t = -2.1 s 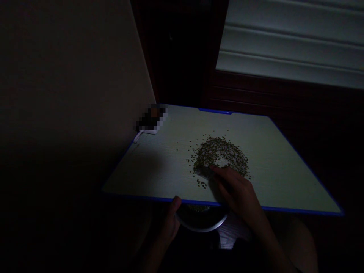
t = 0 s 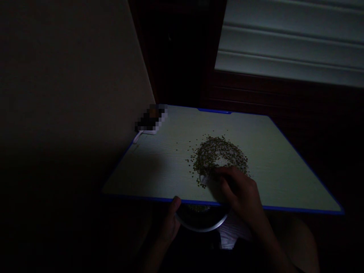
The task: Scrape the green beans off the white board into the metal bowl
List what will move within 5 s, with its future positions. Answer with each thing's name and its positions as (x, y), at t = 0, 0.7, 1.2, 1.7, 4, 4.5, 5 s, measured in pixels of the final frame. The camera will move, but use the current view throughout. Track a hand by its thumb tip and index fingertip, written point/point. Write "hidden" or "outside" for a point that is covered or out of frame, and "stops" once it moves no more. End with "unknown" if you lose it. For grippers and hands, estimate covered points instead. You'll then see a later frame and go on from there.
clear plastic scraper: (208, 177) (208, 176) (206, 175) (203, 182) (212, 187) (209, 188) (207, 187)
right hand: (223, 181)/(216, 173) (222, 179)/(217, 173) (219, 180)/(213, 173) (217, 184)/(210, 179) (224, 185)/(220, 182) (221, 186)/(217, 184) (219, 186)/(214, 185)

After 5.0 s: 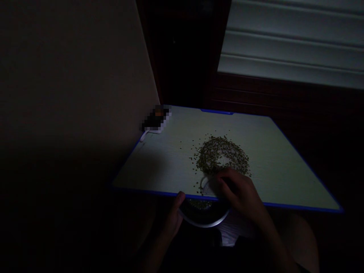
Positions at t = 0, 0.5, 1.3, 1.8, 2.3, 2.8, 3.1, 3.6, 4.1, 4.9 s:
metal bowl: (203, 213) (203, 210) (204, 212) (204, 211) (204, 211) (202, 209) (198, 206) stops

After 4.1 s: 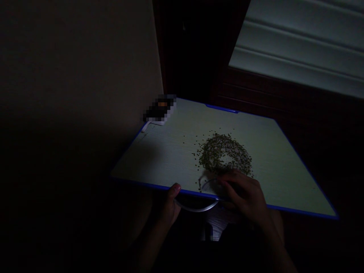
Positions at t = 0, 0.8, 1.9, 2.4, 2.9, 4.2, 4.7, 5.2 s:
right hand: (223, 185)/(219, 184) (222, 186)/(216, 184) (224, 182)/(219, 181) (223, 186)/(217, 185) (224, 181)/(218, 178) (222, 188)/(216, 186) (225, 182)/(217, 173) (224, 186)/(214, 178)

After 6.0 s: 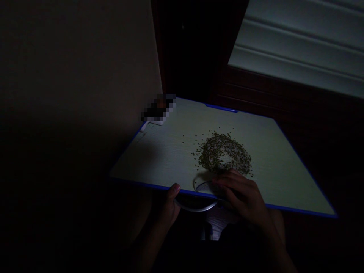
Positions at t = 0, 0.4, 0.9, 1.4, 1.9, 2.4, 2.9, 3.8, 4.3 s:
clear plastic scraper: (204, 184) (205, 184) (204, 174) (202, 178) (202, 180) (202, 186) (202, 185) (223, 167) (260, 153)
left hand: (177, 184)/(180, 181) (177, 184)/(181, 182) (177, 184)/(175, 174) (176, 184)/(175, 174) (177, 183)/(181, 177) (177, 184)/(179, 179) (177, 184)/(178, 184) (176, 182)/(173, 171) (173, 182)/(174, 175)
right hand: (223, 189)/(213, 183) (223, 189)/(213, 184) (222, 186)/(213, 176) (221, 189)/(211, 182) (221, 190)/(210, 183) (221, 193)/(211, 189) (223, 191)/(213, 187) (239, 170)/(235, 164) (266, 161)/(267, 147)

